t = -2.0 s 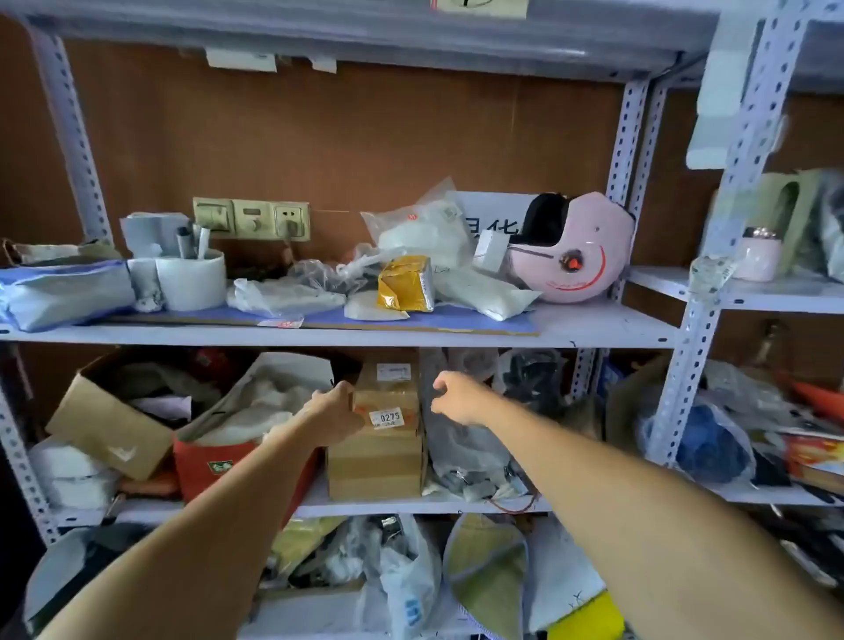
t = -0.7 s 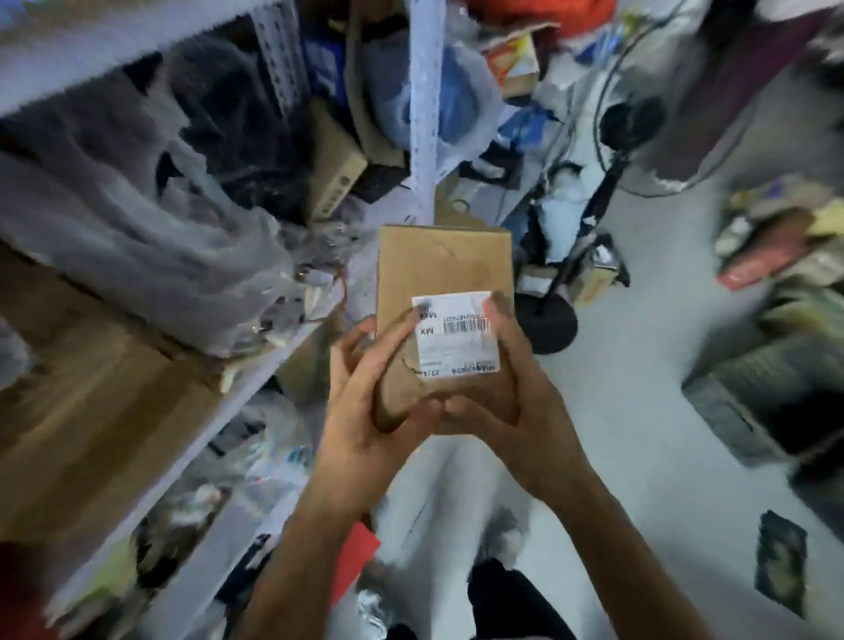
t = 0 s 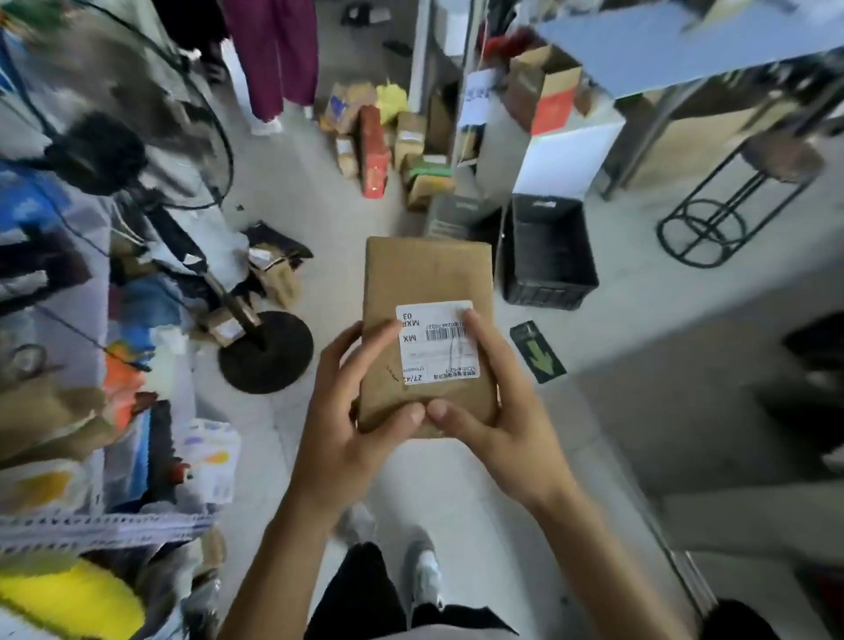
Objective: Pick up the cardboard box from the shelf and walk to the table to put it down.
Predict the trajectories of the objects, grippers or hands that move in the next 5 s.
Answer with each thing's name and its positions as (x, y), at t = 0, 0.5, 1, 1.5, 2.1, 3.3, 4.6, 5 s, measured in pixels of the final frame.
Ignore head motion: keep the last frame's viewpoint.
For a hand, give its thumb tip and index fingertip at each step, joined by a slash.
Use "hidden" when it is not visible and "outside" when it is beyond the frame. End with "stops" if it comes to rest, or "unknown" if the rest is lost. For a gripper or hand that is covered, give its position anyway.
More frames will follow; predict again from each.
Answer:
small cardboard box with white label: (429, 335) (583, 220) (782, 170) outside outside outside outside (731, 19)
left hand: (419, 406)/(404, 324) (547, 267)/(567, 215) (734, 203)/(765, 163) outside outside outside outside (743, 26)/(732, 16)
right hand: (429, 404)/(462, 313) (559, 272)/(616, 225) (742, 204)/(822, 179) outside outside outside outside (733, 25)/(724, 12)

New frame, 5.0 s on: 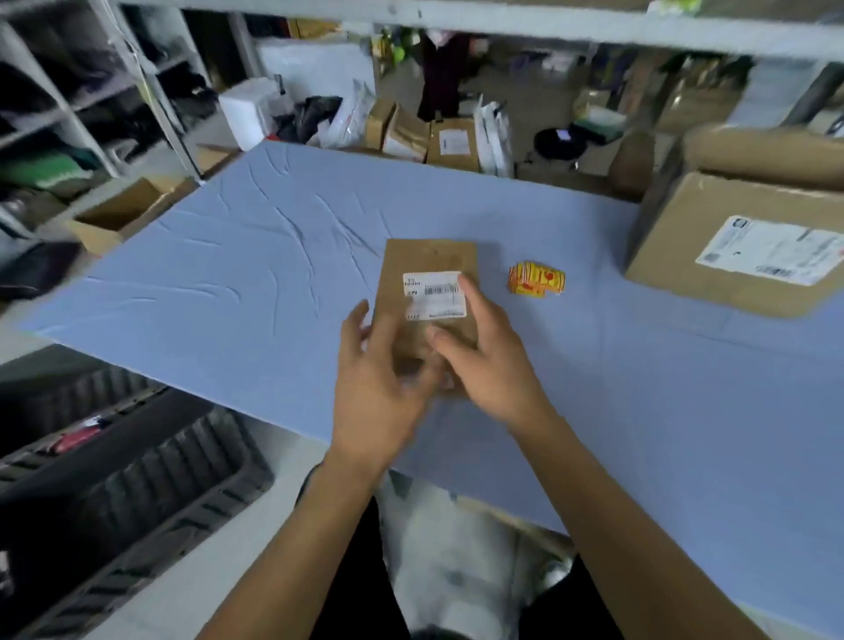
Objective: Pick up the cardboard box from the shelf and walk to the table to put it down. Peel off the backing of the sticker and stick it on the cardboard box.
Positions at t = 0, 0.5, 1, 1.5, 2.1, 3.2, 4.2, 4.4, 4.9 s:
small cardboard box with white label: (426, 306) (428, 287) (425, 252) (416, 250) stops
yellow and red fragile sticker: hidden hidden hidden (546, 276) (534, 296) (539, 305) (460, 340) (462, 349) (466, 353)
left hand: (441, 353)/(413, 299) (389, 331)/(398, 270) (375, 266)/(379, 217) (535, 288)/(518, 251) (517, 297)/(521, 289) (525, 300)/(541, 281) (462, 359)/(459, 350) (460, 358)/(457, 355) (454, 356)/(467, 350)
right hand: (432, 328)/(461, 273) (461, 317)/(461, 260) (460, 294)/(476, 226) (543, 291)/(547, 260) (539, 289)/(544, 281) (551, 299)/(548, 294) (475, 353)/(459, 352) (472, 352)/(462, 356) (477, 356)/(463, 360)

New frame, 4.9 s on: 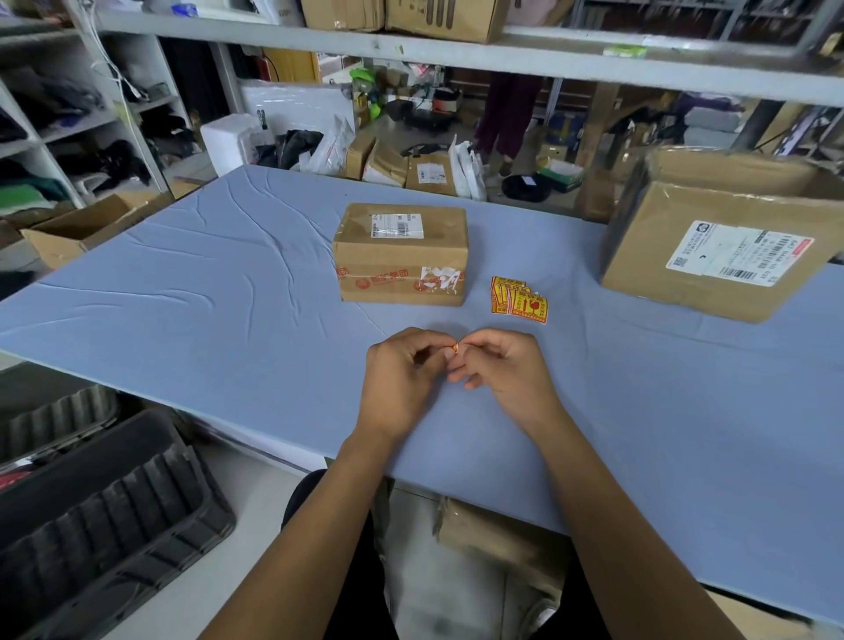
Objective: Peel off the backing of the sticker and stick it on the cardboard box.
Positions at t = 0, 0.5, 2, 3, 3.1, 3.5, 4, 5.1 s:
yellow and red fragile sticker: (455, 347) (454, 349) (454, 347) (455, 346) (445, 341) (444, 355) (429, 349) (457, 346)
left hand: (443, 351)/(456, 344) (448, 354)/(461, 342) (443, 352)/(460, 341) (434, 340)/(447, 336) (429, 337)/(440, 330) (468, 354)/(458, 343) (436, 343)/(441, 337) (447, 353)/(455, 347)
right hand: (466, 351)/(454, 353) (463, 351)/(453, 355) (462, 355)/(454, 351) (481, 332)/(469, 333) (475, 339)/(460, 341) (469, 352)/(457, 332) (459, 351)/(451, 356) (469, 349)/(457, 355)

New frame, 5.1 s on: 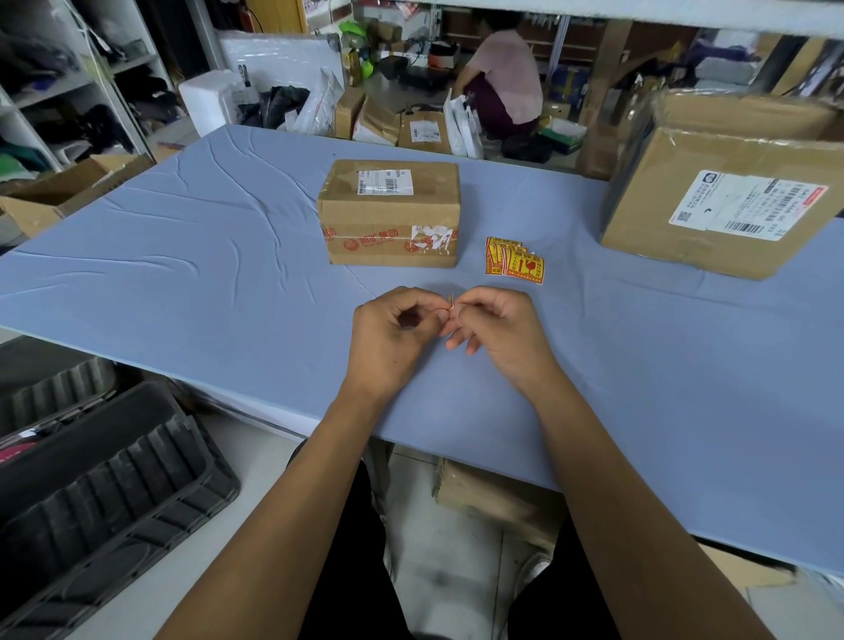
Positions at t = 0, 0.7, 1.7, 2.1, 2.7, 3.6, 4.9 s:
yellow and red fragile sticker: (448, 306) (448, 311) (448, 312) (448, 312) (445, 307) (441, 300) (434, 270)
white sticker backing paper: hidden hidden hidden hidden hidden (496, 307) (542, 301)
left hand: (438, 314)/(446, 307) (444, 318)/(448, 314) (446, 319)/(448, 314) (447, 318)/(447, 314) (436, 315)/(443, 317) (404, 298)/(414, 301) (410, 265)/(415, 254)
right hand: (461, 310)/(447, 315) (459, 311)/(449, 317) (461, 311)/(449, 320) (457, 310)/(448, 318) (453, 313)/(443, 322) (532, 311)/(523, 320) (449, 271)/(452, 276)

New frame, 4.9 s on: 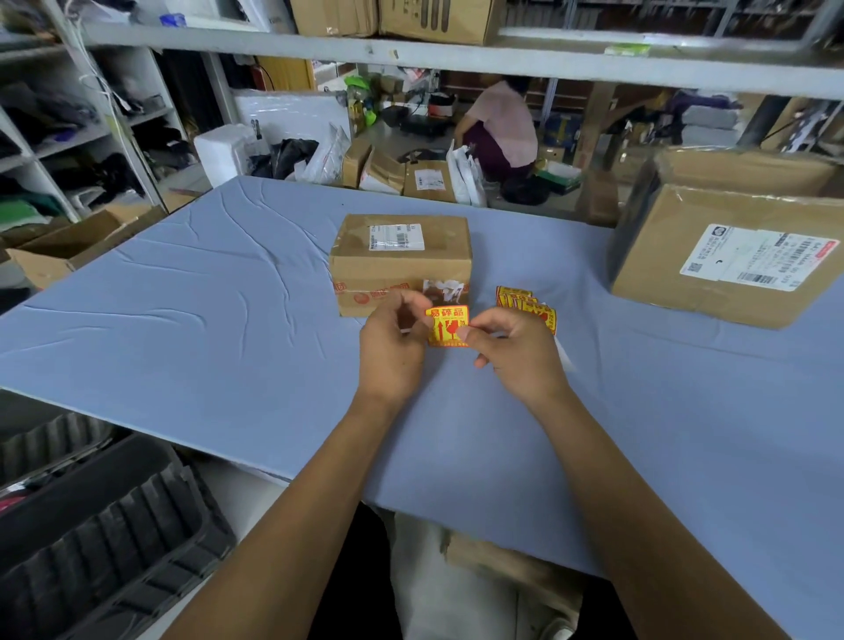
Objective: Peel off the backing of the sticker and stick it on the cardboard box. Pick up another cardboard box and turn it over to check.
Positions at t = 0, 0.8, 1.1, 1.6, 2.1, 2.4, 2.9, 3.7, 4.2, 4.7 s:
yellow and red fragile sticker: (447, 326) (446, 288) stops
white sticker backing paper: (564, 356) (564, 356) (564, 356) (564, 356) (564, 356) (564, 356) (564, 362) (563, 373) (558, 377) (553, 386)
left hand: (422, 321)/(429, 312) (428, 277)/(416, 270) (427, 276)/(409, 271) (425, 267)/(386, 239) (440, 288)/(386, 241) (432, 287)/(380, 236) (409, 272)/(369, 244) (544, 377)/(548, 373) (557, 374)/(562, 376) (558, 373)/(556, 373)
right hand: (462, 327)/(465, 332) (455, 284)/(468, 306) (459, 280)/(478, 311) (455, 271)/(459, 243) (448, 293)/(457, 244) (449, 286)/(459, 243) (477, 291)/(494, 248) (568, 387)/(558, 376) (577, 382)/(567, 381) (558, 394)/(561, 383)

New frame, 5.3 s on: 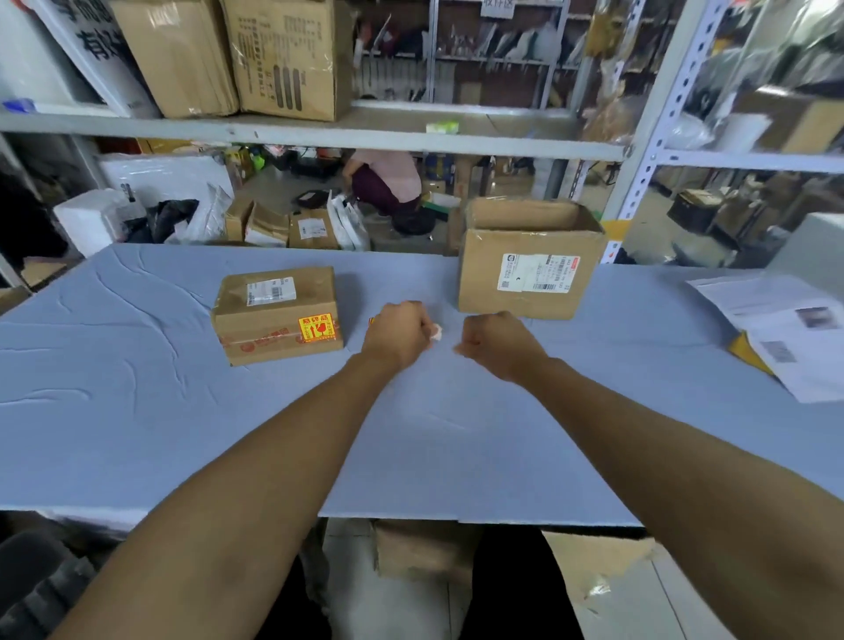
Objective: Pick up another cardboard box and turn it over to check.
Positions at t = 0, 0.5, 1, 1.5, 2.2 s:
small cardboard box with white label: (277, 314) (277, 314) (277, 314) (276, 310) (420, 382)
yellow and red fragile sticker: (316, 327) (316, 327) (316, 327) (319, 332) (464, 403)
white sticker backing paper: (435, 333) (511, 209) hidden hidden hidden
left hand: (427, 330)/(424, 340) (493, 201)/(499, 207) (367, 250)/(368, 242) (247, 329)/(243, 288) (376, 397)/(388, 350)
right hand: (457, 346)/(472, 346) (558, 204)/(557, 215) (424, 240)/(432, 253) (296, 322)/(306, 279) (460, 401)/(466, 352)

